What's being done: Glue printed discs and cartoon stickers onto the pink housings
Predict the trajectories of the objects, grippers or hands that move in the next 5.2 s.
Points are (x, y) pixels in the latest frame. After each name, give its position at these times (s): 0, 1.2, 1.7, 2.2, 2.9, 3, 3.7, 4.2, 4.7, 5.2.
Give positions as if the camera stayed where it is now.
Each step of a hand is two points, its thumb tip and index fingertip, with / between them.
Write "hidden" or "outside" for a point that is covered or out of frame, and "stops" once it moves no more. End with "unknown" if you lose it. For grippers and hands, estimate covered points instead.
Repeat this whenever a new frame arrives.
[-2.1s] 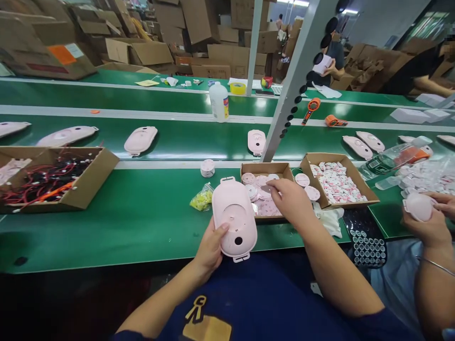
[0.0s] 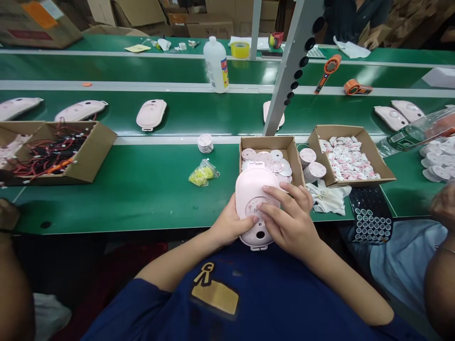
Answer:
pink oval housing: (257, 206) (255, 212) (251, 209) (248, 208) (258, 209) (260, 210) (264, 214) stops
printed pink disc: (257, 210) (257, 218) (251, 215) (248, 214) (259, 226) (260, 228) (262, 234) stops
clear glue squeeze bottle: hidden (305, 199) (305, 199) (305, 199) (313, 243) (310, 246) (308, 250) (311, 252) stops
left hand: (259, 216)/(253, 189) (254, 222)/(249, 193) (251, 219)/(241, 197) (250, 217)/(241, 195) (250, 231)/(250, 194) (249, 233)/(251, 194) (250, 239)/(256, 197) (251, 241)/(258, 198) stops
right hand: (266, 215)/(259, 211) (264, 217)/(277, 183) unknown

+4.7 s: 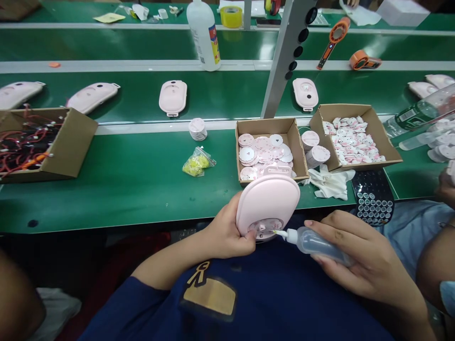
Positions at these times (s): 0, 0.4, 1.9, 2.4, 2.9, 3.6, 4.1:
pink oval housing: (267, 206) (267, 205) (233, 186) (241, 188) (241, 192) (244, 197) (272, 200)
printed pink disc: (267, 227) (266, 227) (233, 191) (241, 194) (242, 198) (245, 199) (273, 203)
clear glue squeeze bottle: (318, 244) (314, 244) (305, 191) stops
left hand: (252, 230)/(258, 188) (255, 231)/(257, 186) (237, 191)/(220, 177) (246, 192)/(227, 178) (245, 195)/(229, 182) (245, 197)/(234, 175) (272, 210)/(266, 175)

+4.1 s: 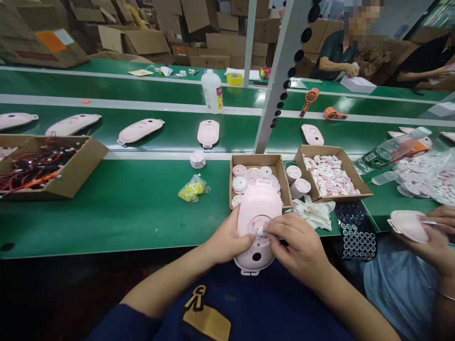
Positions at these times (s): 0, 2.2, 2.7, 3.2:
pink oval housing: (259, 227) (247, 230) (234, 224) (244, 223)
printed pink disc: (259, 230) (247, 234) (235, 227) (246, 228)
white cartoon cat sticker: (262, 231) (246, 231) (233, 225) (243, 226)
left hand: (258, 237)/(255, 203) (246, 240)/(240, 211) (235, 234)/(229, 207) (240, 238)/(238, 202)

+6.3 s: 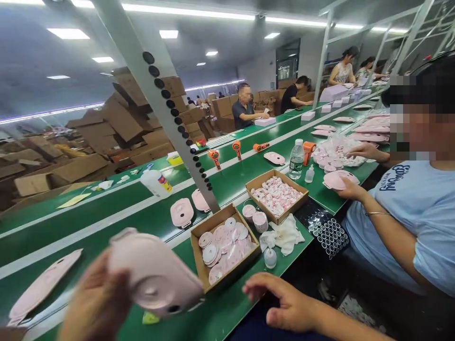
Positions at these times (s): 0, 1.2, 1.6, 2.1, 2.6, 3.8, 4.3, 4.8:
pink oval housing: (155, 274) (184, 305) (178, 308) (167, 328) (185, 319) outside outside outside
printed pink disc: hidden hidden hidden (223, 257) (211, 302) outside outside outside
left hand: (148, 256)/(145, 233) (172, 308)/(171, 290) (167, 315)/(166, 292) (164, 334)/(173, 296) (190, 330)/(196, 283) outside (145, 282)/(128, 266) (169, 263)/(157, 241)
right hand: (266, 331)/(245, 286) (272, 248)/(268, 229) (235, 235)/(234, 234) (221, 249)/(221, 255) (242, 311)/(210, 322) (250, 212)/(244, 199) unknown

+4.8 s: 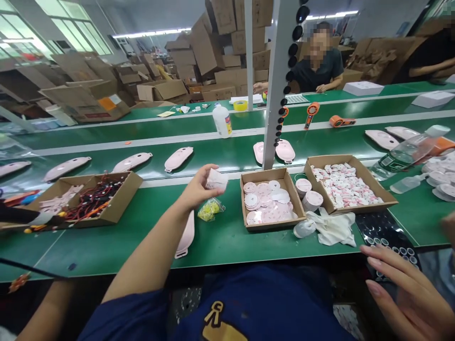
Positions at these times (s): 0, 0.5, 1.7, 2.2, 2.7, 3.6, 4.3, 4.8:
stack of printed discs: (217, 181) (265, 242) (262, 240) (261, 239) (269, 244) (259, 234) (261, 252) (253, 241)
white rubber band: hidden hidden (271, 249) (267, 240) (282, 258) (268, 249) (278, 247) (286, 254)
left hand: (226, 190)/(219, 169) (274, 262)/(268, 219) (277, 246)/(269, 224) (271, 244)/(266, 215) (274, 261)/(280, 235) (269, 264)/(263, 215) (258, 260)/(273, 248) (263, 251)/(259, 233)
right hand: (369, 281)/(363, 261) (285, 258)/(278, 253) (274, 255)/(282, 255) (278, 249)/(281, 250) (283, 276)/(300, 275) (272, 290)/(263, 273) (283, 252)/(284, 262) (306, 260)/(307, 273)

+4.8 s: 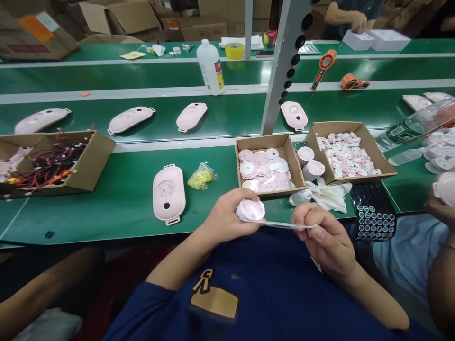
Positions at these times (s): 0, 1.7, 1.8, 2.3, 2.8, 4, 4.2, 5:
stack of printed discs: (250, 211) hidden (284, 149) (280, 151) (280, 151) (285, 146) stops
white rubber band: (288, 225) (273, 231) (273, 231) stops
right hand: (311, 232)/(310, 243) (276, 223)/(277, 227) stops

